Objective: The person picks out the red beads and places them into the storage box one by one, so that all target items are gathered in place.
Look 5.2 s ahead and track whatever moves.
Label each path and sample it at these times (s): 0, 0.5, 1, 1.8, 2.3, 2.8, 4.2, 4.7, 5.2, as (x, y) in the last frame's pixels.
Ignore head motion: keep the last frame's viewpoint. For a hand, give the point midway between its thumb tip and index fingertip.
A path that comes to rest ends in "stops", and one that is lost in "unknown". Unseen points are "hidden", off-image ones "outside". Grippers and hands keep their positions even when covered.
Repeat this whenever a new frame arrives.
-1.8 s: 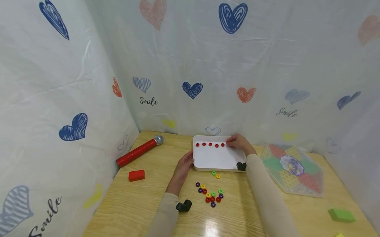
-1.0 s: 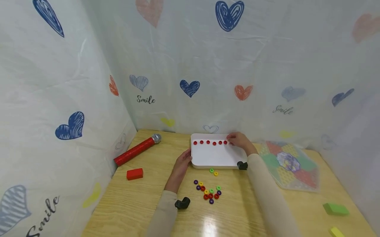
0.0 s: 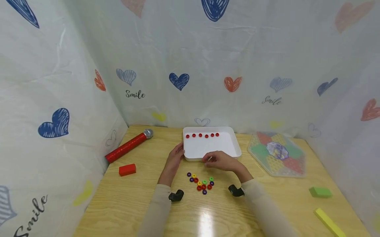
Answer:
red bead: (196, 180) (196, 180) (195, 181) (203, 164) (208, 143) (201, 135) (197, 136) stops
right hand: (202, 165) (195, 182) (191, 186) (201, 167) (206, 147) (200, 136) (195, 138) (196, 135) (198, 144)

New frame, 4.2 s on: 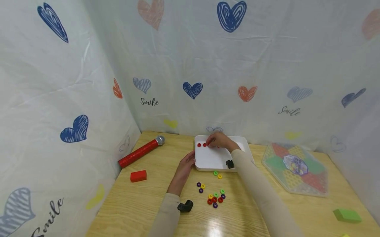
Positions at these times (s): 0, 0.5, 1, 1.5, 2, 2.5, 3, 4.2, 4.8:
red bead: (220, 200) (220, 200) (220, 200) (220, 200) (220, 200) (221, 200) (224, 196) (223, 140) (223, 140)
right hand: (206, 146) (207, 143) (209, 152) (215, 180) (220, 198) (220, 202) (222, 198) (221, 143) (221, 141)

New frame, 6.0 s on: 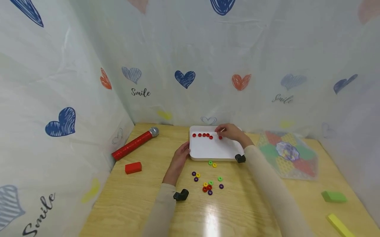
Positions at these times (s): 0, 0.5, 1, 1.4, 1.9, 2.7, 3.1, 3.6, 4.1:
red bead: (210, 187) (210, 187) (210, 187) (210, 187) (211, 189) (213, 181) (220, 151) (217, 132) (215, 128)
right hand: (215, 134) (208, 147) (208, 168) (208, 184) (209, 191) (211, 183) (219, 154) (215, 134) (213, 129)

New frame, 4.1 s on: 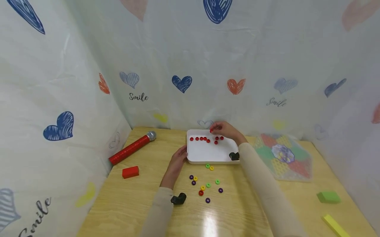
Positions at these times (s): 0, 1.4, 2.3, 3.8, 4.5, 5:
red bead: (201, 193) (201, 193) (201, 193) (206, 180) (221, 141) (216, 135)
right hand: (210, 132) (210, 140) (204, 165) (204, 183) (219, 144) (214, 138)

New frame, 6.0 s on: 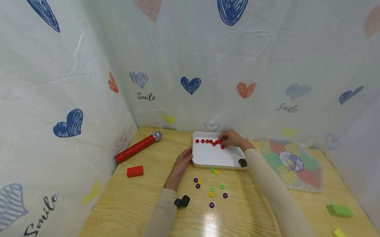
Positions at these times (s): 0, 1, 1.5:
right hand: (219, 144) (226, 146) (233, 164)

